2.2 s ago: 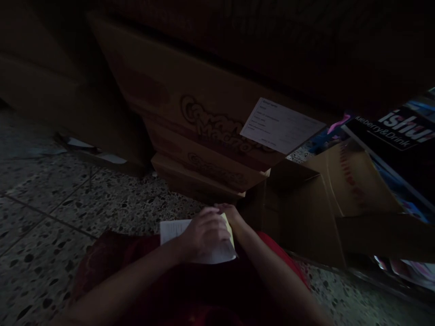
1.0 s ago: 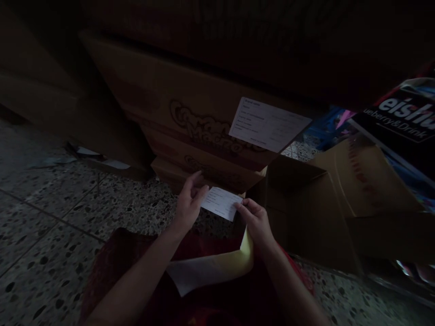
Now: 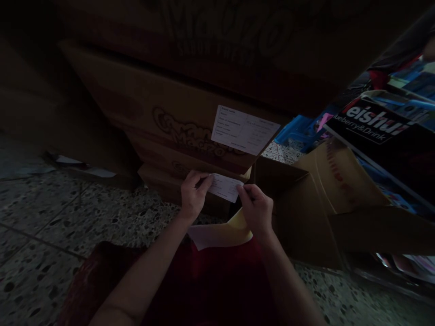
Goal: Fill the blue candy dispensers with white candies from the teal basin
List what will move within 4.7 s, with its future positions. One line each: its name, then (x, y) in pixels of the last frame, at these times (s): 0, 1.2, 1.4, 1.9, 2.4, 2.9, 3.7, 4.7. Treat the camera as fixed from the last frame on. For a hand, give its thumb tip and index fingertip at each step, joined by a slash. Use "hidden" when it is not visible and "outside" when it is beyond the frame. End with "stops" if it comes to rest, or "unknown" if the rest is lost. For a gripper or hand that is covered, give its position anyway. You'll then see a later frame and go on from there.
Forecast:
label sheet with yellow backing: (223, 235) (220, 244) (223, 241) (219, 278) (186, 265) (209, 270) (199, 271) (213, 247)
white printed label: hidden hidden hidden hidden hidden (182, 212) (205, 213) (208, 203)
left hand: (211, 176)/(211, 177) (225, 186)/(227, 191) (209, 199)/(213, 199) (218, 254)/(224, 227) (192, 232)/(197, 236) (177, 207)/(182, 194) (200, 207)/(201, 209) (203, 201)/(203, 203)
right hand: (239, 187)/(239, 192) (229, 199)/(228, 197) (241, 195)/(239, 199) (228, 195)/(228, 199) unknown

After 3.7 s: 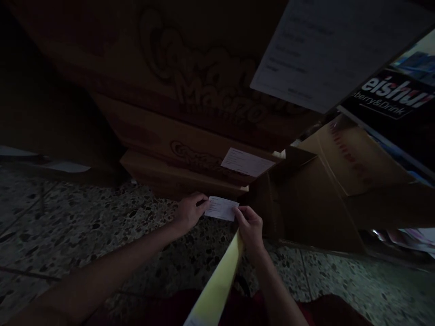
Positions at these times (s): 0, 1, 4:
label sheet with yellow backing: (219, 285) (232, 249) (196, 307)
white printed label: (222, 208) (226, 194) (223, 196)
left hand: (209, 201)/(210, 204) (213, 193)/(212, 195) (185, 223)/(187, 223)
right hand: (235, 207)/(235, 213) (234, 201)/(234, 201) (208, 228)/(212, 233)

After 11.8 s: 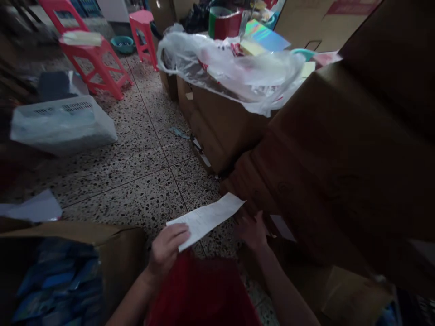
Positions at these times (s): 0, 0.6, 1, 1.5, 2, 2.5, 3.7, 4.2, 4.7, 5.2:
label sheet with yellow backing: (205, 220) (228, 264) (254, 275) (270, 322) outside outside outside outside outside outside
white printed label: hidden hidden hidden hidden hidden hidden (264, 295) (268, 305) (305, 312) outside
open brown cardboard box: (299, 267) (299, 267) (299, 267) (299, 267) (299, 267) (299, 267) (301, 303) (300, 286) stops
left hand: (180, 239)/(190, 235) (204, 220)/(212, 185) (248, 207)/(245, 199) (277, 239)/(262, 218) (283, 260)/(284, 243) (299, 308)/(294, 314) (276, 290)/(259, 273) (276, 300)/(266, 275) (306, 311)/(305, 289) outside/(320, 322)
right hand: (257, 208)/(239, 211) (227, 230)/(220, 225) (266, 233)/(256, 243) (307, 286)/(287, 276) (320, 310)/(295, 303) (295, 315)/(285, 319) (331, 310)/(326, 311) (305, 283)/(308, 276) outside outside

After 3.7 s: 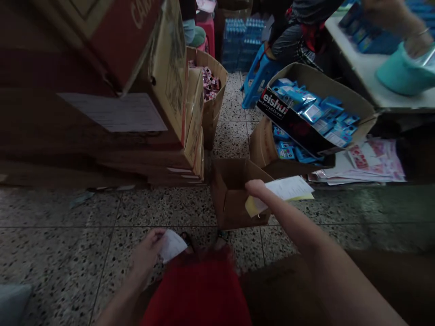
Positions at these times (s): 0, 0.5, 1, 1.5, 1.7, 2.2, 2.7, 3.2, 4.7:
label sheet with yellow backing: (282, 193) (263, 185) (272, 244) (278, 253) (284, 248) (260, 241) (267, 252) (290, 287) (287, 265)
white printed label: (172, 244) (200, 233) (219, 206) (237, 208) (242, 206) (235, 207) (255, 220) (309, 258) (281, 231)
open brown cardboard box: (238, 192) (239, 180) (241, 178) (241, 178) (241, 178) (241, 178) (245, 176) (274, 203) (262, 198)
left hand: (170, 234)/(167, 234) (198, 225)/(193, 217) (216, 205)/(214, 193) (237, 205)/(235, 196) (241, 204)/(240, 193) (229, 199)/(226, 193) (235, 179)/(223, 166) (286, 222)/(287, 211) (288, 226)/(282, 226)
right hand: (241, 179)/(242, 181) (232, 179)/(232, 173) (249, 225)/(243, 213) (254, 220)/(247, 220) (263, 211)/(254, 214) (244, 211)/(246, 215) (262, 222)/(263, 231) (303, 261)/(301, 273) (289, 238)/(286, 245)

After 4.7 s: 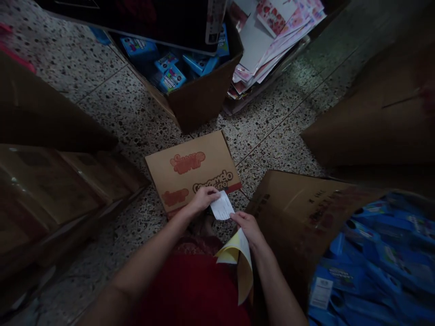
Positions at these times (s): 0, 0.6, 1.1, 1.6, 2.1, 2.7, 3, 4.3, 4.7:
label sheet with yellow backing: (238, 258) (242, 236) (239, 210) (242, 188) (239, 188) (258, 186) (244, 195) (234, 248) (213, 263)
white printed label: (222, 206) (227, 203) (228, 182) (228, 170) (226, 169) (227, 168) (224, 171) (159, 257) hidden
open brown cardboard box: (192, 172) (192, 172) (192, 172) (192, 172) (192, 172) (192, 172) (192, 172) (183, 224) (155, 230)
left hand: (223, 196)/(220, 199) (229, 201)/(233, 198) (225, 180)/(222, 179) (220, 168)/(220, 170) (219, 166)/(218, 168) (232, 173)/(230, 162) (216, 181)/(208, 166) (133, 199)/(136, 199) unknown
right hand: (229, 213)/(233, 220) (228, 204)/(228, 204) (235, 181)/(235, 181) (234, 167)/(234, 169) (234, 166)/(233, 168) (233, 167)/(236, 164) (233, 170)/(237, 170) (223, 220)/(224, 218) (186, 237)/(190, 229)

